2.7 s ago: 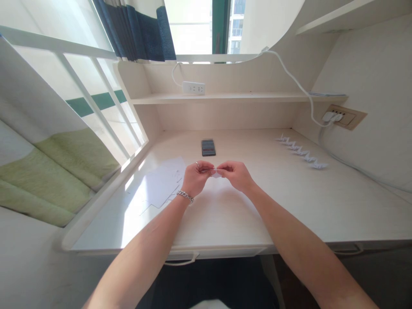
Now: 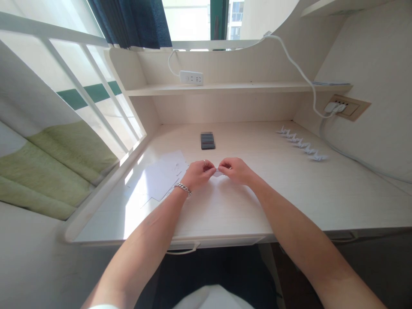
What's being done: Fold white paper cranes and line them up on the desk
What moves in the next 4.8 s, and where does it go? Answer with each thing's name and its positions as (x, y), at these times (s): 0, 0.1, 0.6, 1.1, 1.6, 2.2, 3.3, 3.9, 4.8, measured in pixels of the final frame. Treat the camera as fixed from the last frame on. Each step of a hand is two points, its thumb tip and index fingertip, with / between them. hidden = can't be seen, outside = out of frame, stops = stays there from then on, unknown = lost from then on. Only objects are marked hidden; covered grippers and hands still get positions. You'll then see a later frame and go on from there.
white folded paper crane: (218, 173) (218, 172) (217, 166) (217, 162) (217, 161) (214, 160) (216, 166) stops
left hand: (215, 169)/(215, 172) (213, 170)/(215, 172) (214, 165)/(213, 164) (220, 169)/(217, 168) (216, 162)/(213, 162) (216, 162)/(213, 157) (218, 165)/(215, 164) stops
right hand: (220, 168)/(220, 171) (222, 167)/(221, 171) (222, 164)/(221, 168) (218, 159)/(218, 162) (218, 163)/(218, 158) (218, 161)/(215, 156) (216, 165)/(216, 164) stops

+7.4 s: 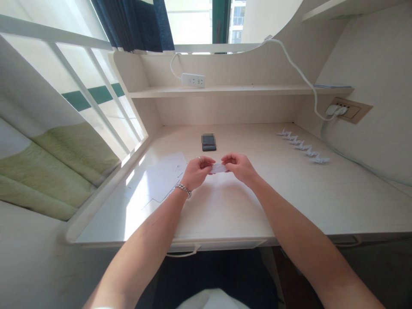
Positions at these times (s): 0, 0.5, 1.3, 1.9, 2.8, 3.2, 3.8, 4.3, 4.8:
right hand: (225, 166)/(222, 161) (227, 157)/(226, 156) (217, 163)/(214, 163) (217, 165)/(215, 166) (217, 165)/(216, 166) (218, 166)/(217, 164) (217, 166)/(217, 169) stops

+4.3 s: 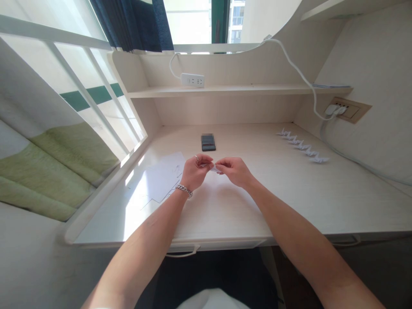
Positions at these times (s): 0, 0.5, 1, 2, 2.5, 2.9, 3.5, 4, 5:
left hand: (214, 165)/(212, 161) (214, 165)/(212, 162) (214, 169)/(215, 166) (212, 169)/(213, 172) (215, 162)/(214, 165) (215, 166)/(215, 169) (213, 164)/(213, 164) stops

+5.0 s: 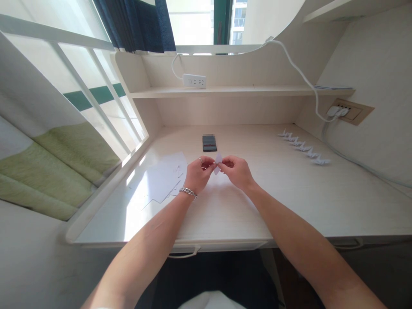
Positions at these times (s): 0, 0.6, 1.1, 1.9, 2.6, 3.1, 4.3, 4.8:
left hand: (217, 165)/(214, 164) (216, 165)/(215, 161) (217, 166)/(214, 165) (217, 167)/(216, 167) (216, 165)/(218, 164) (219, 167)/(225, 163) (217, 164)/(217, 165) (216, 164)/(216, 167)

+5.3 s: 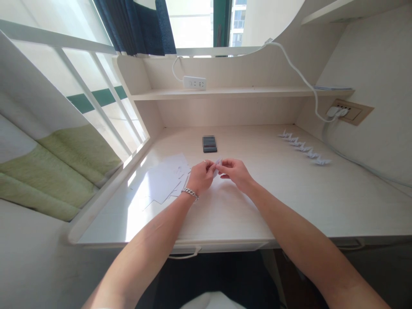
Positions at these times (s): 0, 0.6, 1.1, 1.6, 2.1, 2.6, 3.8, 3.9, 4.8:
left hand: (215, 166)/(216, 171) (215, 168)/(215, 172) (219, 168)/(214, 161) (217, 164)/(213, 158) (218, 166)/(211, 159) (217, 166)/(212, 162) (217, 171)/(217, 169) (216, 172)/(218, 169) (217, 169)/(213, 166)

